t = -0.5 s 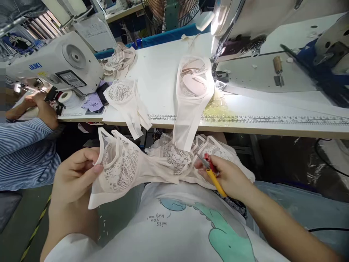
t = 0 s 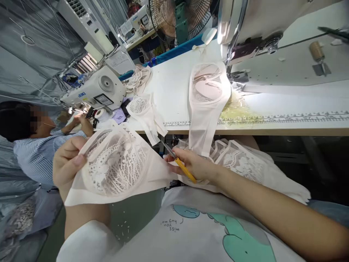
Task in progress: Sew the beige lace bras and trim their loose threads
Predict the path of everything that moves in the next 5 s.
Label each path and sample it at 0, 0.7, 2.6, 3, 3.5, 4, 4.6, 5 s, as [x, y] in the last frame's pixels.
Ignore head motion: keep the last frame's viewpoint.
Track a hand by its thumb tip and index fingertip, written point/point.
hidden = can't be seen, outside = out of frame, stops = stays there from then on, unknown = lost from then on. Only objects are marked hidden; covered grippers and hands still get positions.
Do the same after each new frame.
scissors with yellow and red handles: [177, 160] [310, 168] hidden hidden [219, 96] [206, 99] [182, 140] [199, 155]
beige lace bra: [123, 166] [207, 162] [236, 145] stops
beige lace bra: [208, 91] [208, 91] [203, 97] [185, 122] [197, 123] [199, 110] [175, 150] [178, 161]
left hand: [87, 160]/[88, 159] [167, 148]/[163, 151] [195, 119]/[193, 124] [188, 138]/[189, 140] [196, 104]/[194, 106] [192, 100]/[191, 104] [170, 146]/[168, 148] [176, 147]/[169, 148]
right hand: [171, 170]/[173, 165] [278, 175]/[288, 175] unknown

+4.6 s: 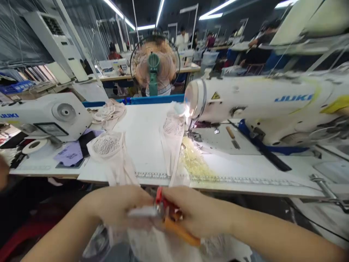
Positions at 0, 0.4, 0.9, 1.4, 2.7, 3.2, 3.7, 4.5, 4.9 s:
scissors with yellow and red handles: [164, 215] [185, 240] [184, 193] [176, 206] [176, 196] [176, 199] [206, 244] [201, 239] [233, 259]
beige lace bra: [158, 240] [158, 259] [138, 232] [187, 221] [202, 221] [201, 225] [181, 230] [185, 241] outside
left hand: [151, 231]/[149, 236] [156, 226]/[147, 229] [126, 218]/[110, 222] [177, 220]/[177, 216] [177, 209]/[172, 209] [181, 212]/[178, 214] [173, 207]/[168, 213] [177, 211]/[171, 220] unknown
right hand: [171, 233]/[167, 220] [195, 233]/[192, 233] [196, 198]/[189, 198] [186, 215]/[190, 206] [179, 208]/[190, 196] [181, 206]/[189, 200] outside [196, 254]/[209, 260] outside/[234, 261]

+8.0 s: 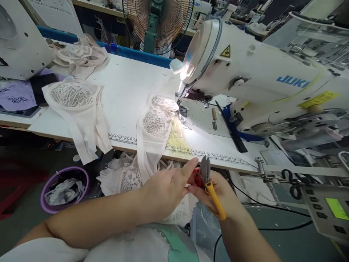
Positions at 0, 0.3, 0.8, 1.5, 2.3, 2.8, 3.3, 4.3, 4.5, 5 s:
scissors with yellow and red handles: [207, 185] [210, 192] [195, 188] [206, 202] [202, 200] [194, 197] [190, 198] [185, 196] stops
beige lace bra: [180, 209] [171, 207] [164, 203] [161, 200] [160, 200] [159, 201] [158, 200] [156, 201] stops
left hand: [187, 188]/[199, 160] [188, 190]/[185, 195] [181, 183]/[165, 188] [172, 183]/[162, 189] [171, 188]/[155, 186] [172, 185]/[159, 187] [172, 182]/[159, 185] stops
right hand: [187, 185]/[195, 191] [189, 188]/[196, 190] [202, 203]/[188, 196] [226, 221]/[202, 221] [222, 205]/[212, 220] [198, 222]/[197, 206] [192, 225]/[198, 207] [184, 220]/[189, 208] [189, 216]/[189, 210] [174, 203]/[188, 209]

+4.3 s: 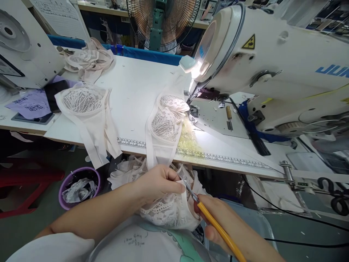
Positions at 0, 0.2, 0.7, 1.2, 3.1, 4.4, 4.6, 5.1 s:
scissors with yellow and red handles: [201, 206] [201, 206] [199, 206] [220, 208] [241, 203] hidden hidden [193, 159]
beige lace bra: [169, 210] [169, 210] [169, 210] [170, 206] [174, 195] stops
beige lace bra: [166, 124] [166, 124] [166, 124] [166, 124] [166, 123] [159, 151] [163, 156] [153, 161]
left hand: [187, 189]/[175, 192] [187, 191]/[175, 193] [186, 190]/[174, 193] [183, 186]/[168, 192] [146, 131]/[153, 129] [144, 155]/[154, 150] [147, 153]/[154, 148] unknown
right hand: [202, 235]/[205, 219] [207, 232]/[205, 220] [189, 213]/[203, 218] [206, 215]/[215, 211] [237, 204]/[236, 204] unknown

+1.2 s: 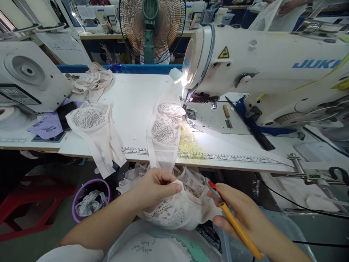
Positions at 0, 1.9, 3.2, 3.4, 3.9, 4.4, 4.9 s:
scissors with yellow and red handles: [225, 207] [252, 203] hidden hidden [192, 161] [163, 182] [166, 158]
beige lace bra: [174, 208] [178, 197] stops
beige lace bra: [165, 130] [166, 130] [161, 156] [166, 161] [156, 166] [149, 183] [143, 182]
left hand: [185, 188]/[172, 195] [147, 139]/[153, 136] [148, 162]/[157, 156] [150, 160]/[156, 154] unknown
right hand: [211, 216]/[222, 211] [248, 204]/[248, 205] unknown

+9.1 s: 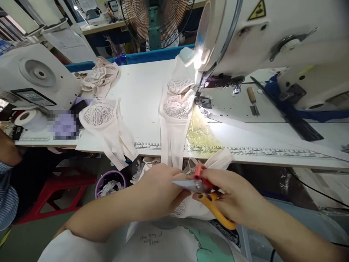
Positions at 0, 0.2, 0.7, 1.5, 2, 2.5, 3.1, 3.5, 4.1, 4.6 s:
scissors with yellow and red handles: [203, 191] [208, 191] [226, 201] [249, 178] [238, 163] [226, 176] [220, 181] [230, 177] [233, 233] [273, 186]
beige lace bra: [183, 205] [180, 202] [176, 200] [194, 202] [191, 198] [184, 196] [181, 196] [179, 197] [169, 232] [173, 216]
left hand: [190, 189]/[186, 192] [177, 190]/[180, 189] [163, 170]/[169, 165] [210, 177]/[212, 178] [207, 174]/[198, 185] [204, 168]/[192, 178] [199, 165]/[190, 172] [195, 166]/[180, 175] [167, 183]/[161, 180] [133, 139]/[134, 147]
right hand: [208, 194]/[208, 193] [200, 193]/[205, 193] [209, 205]/[220, 208] [215, 174]/[224, 173] [209, 167]/[218, 167] [238, 192]/[216, 183] [232, 204]/[227, 195] [217, 187]/[231, 195] [203, 232]/[212, 232] [257, 187]/[254, 179]

